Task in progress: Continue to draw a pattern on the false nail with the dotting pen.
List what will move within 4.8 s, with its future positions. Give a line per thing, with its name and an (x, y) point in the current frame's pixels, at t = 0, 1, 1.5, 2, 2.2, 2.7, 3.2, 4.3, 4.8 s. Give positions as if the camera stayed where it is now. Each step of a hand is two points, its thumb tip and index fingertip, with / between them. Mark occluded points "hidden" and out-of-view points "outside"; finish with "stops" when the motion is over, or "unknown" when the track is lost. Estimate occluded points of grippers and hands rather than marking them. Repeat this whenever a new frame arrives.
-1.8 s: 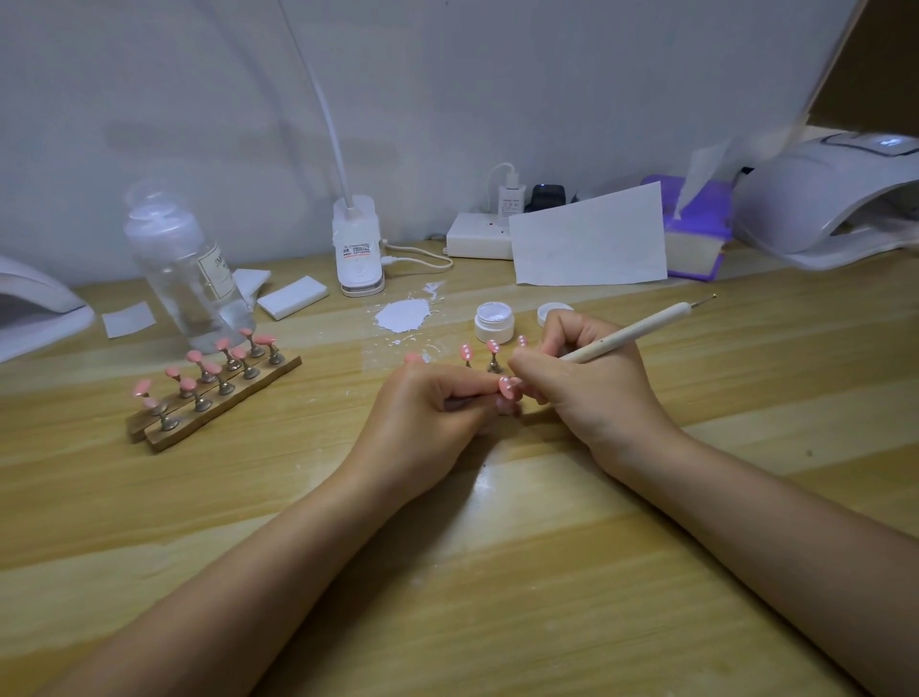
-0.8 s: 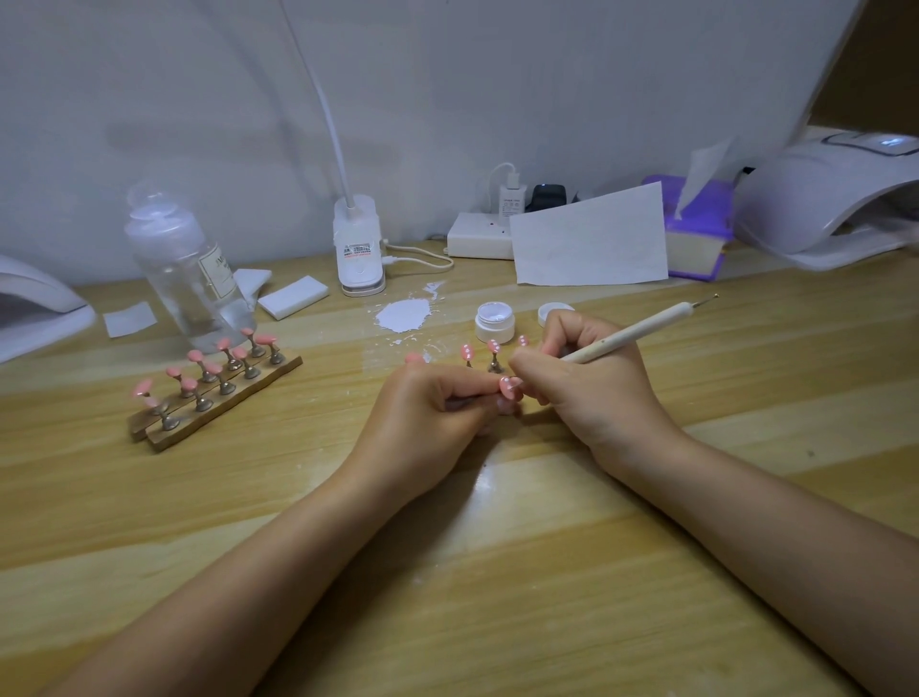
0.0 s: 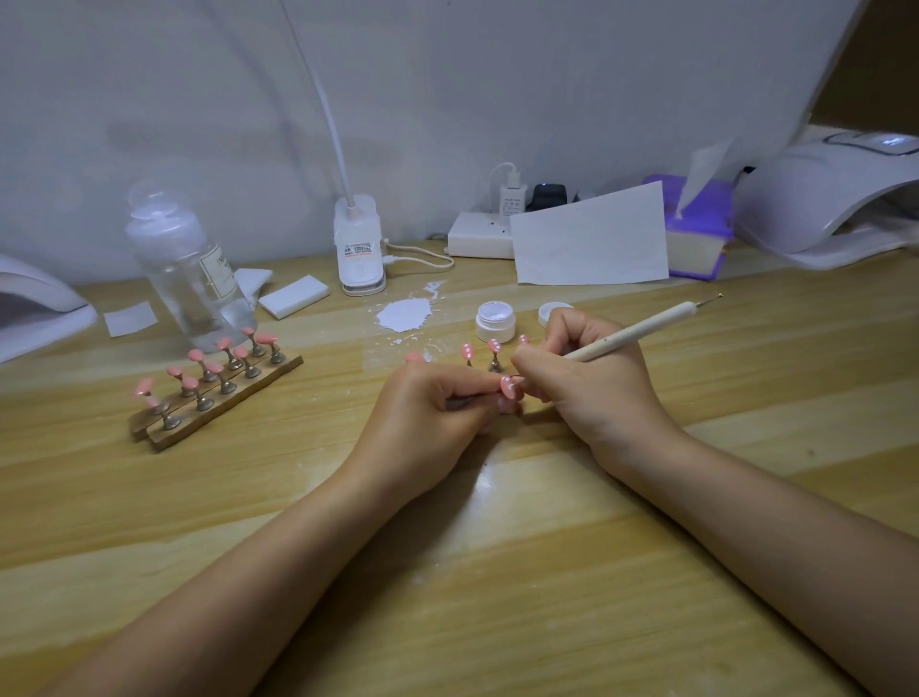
white dotting pen: (617, 339) (617, 339) (663, 337) (578, 225) (533, 228) (522, 246) (600, 228) (615, 341) (615, 342)
right hand: (501, 352)/(548, 360) (504, 353)/(549, 360) (533, 289)/(578, 334) (491, 226)/(524, 263) (471, 255)/(514, 263) (491, 281)/(503, 284) (508, 204)/(537, 247) (504, 355)/(551, 365) (499, 357)/(546, 366)

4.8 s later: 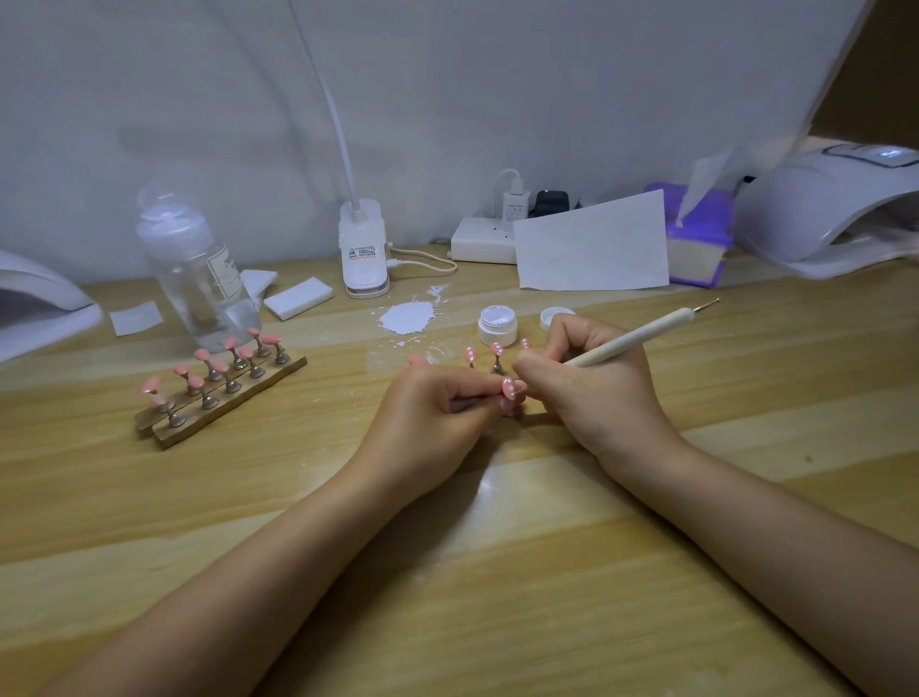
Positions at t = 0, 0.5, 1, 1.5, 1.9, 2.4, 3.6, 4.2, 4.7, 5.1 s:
white dotting pen: (616, 346) (616, 345) (641, 340) (625, 353) (619, 351) stops
right hand: (501, 360)/(548, 369) (507, 357)/(553, 366) (533, 290)/(564, 348) (507, 349)/(560, 369) (508, 372)/(556, 370) (508, 371)/(556, 373) (507, 372)/(555, 372) (507, 371)/(553, 371) (508, 352)/(558, 365) (509, 361)/(551, 364)

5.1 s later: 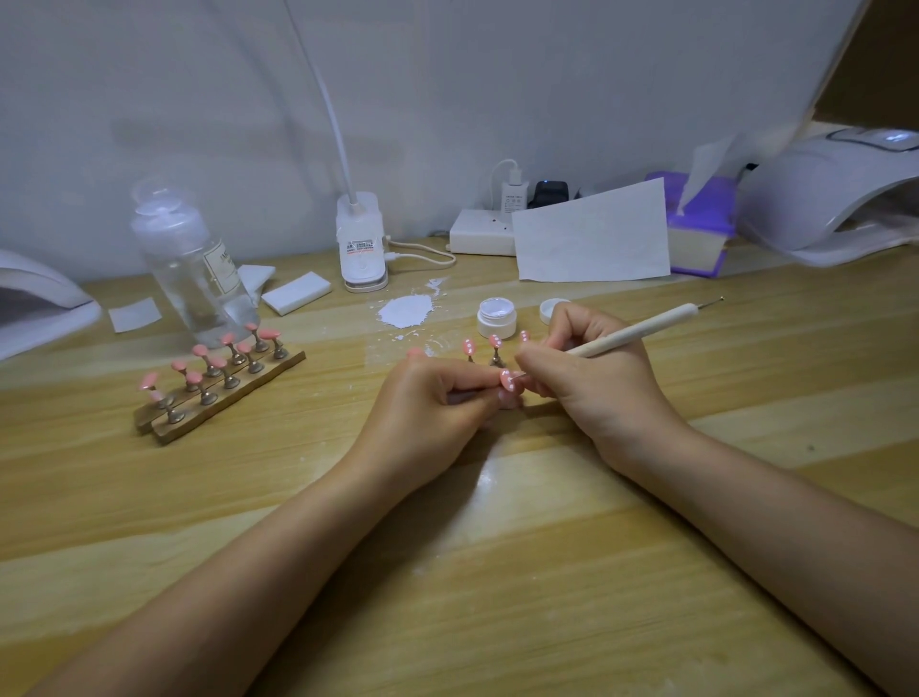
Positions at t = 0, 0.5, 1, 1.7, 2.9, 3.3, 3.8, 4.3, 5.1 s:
white dotting pen: (617, 338) (617, 338) (617, 339) (618, 338) (619, 337) (620, 337) (620, 338) (621, 337) (646, 332)
right hand: (507, 354)/(549, 356) (506, 353)/(550, 357) (506, 353)/(550, 360) (507, 352)/(549, 359) (508, 340)/(555, 356) (510, 345)/(555, 357) (509, 342)/(556, 356) (508, 343)/(553, 358) (533, 303)/(582, 336)

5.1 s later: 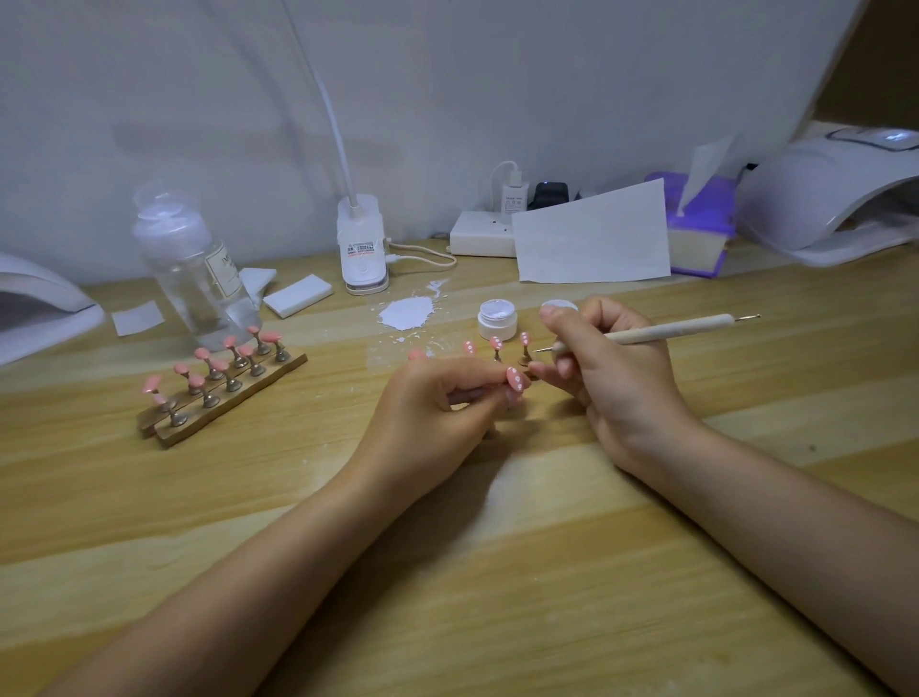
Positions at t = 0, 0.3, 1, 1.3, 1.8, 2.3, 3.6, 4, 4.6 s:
white dotting pen: (646, 333) (649, 333) (647, 333) (645, 333) (642, 335) (651, 334) (586, 284) (581, 223) (532, 250)
pink false nail on metal stand: (514, 379) (456, 310) (450, 348) stops
pink false nail on metal stand: (416, 355) (416, 355) (416, 355) (416, 355) (414, 360) (440, 323) (496, 382) stops
left hand: (512, 387)/(528, 380) (467, 316)/(468, 281) (460, 355)/(458, 344) (464, 367)/(458, 341) (431, 368)/(427, 370) (454, 327)/(455, 321) (492, 396)/(507, 398) (503, 395)/(511, 400) (506, 402)/(523, 401)
right hand: (533, 304)/(582, 338) (538, 298)/(585, 334) (537, 302)/(581, 334) (535, 306)/(583, 335) (534, 307)/(581, 341) (531, 290)/(573, 321) (599, 226)/(626, 235) (566, 189)/(542, 202) (502, 254)/(517, 270)

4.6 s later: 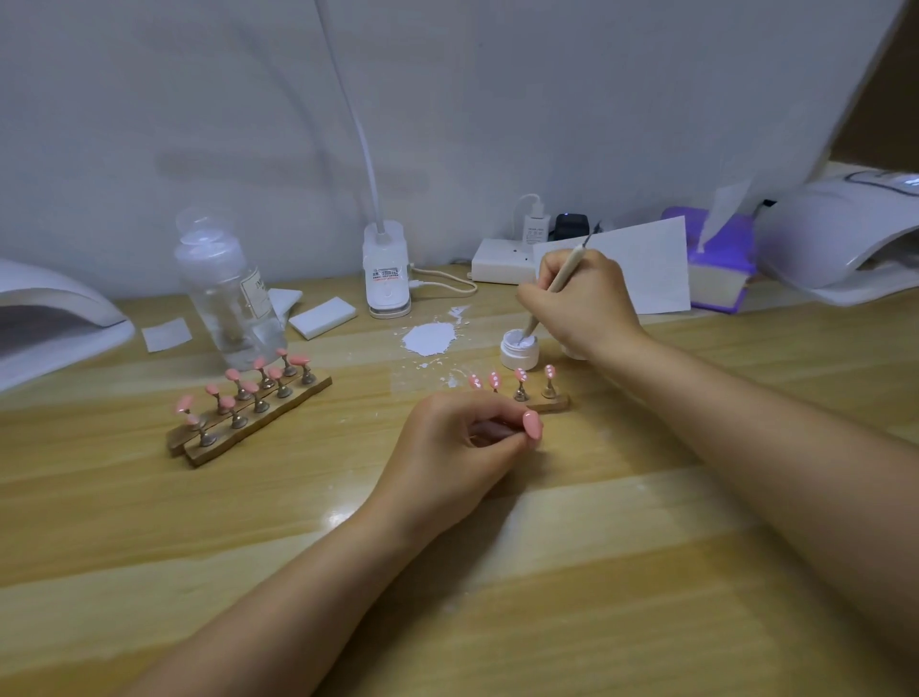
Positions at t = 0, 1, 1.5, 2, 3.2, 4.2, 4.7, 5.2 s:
white dotting pen: (557, 285) (651, 378) (642, 373) (641, 372) (643, 373) (643, 374) (669, 373) (653, 300)
right hand: (527, 286)/(543, 304) (522, 343)/(559, 388) (533, 384)/(582, 404) (531, 385)/(579, 409) (527, 382)/(577, 403) (529, 382)/(573, 405) (546, 345)/(591, 388) (553, 263)/(581, 307)

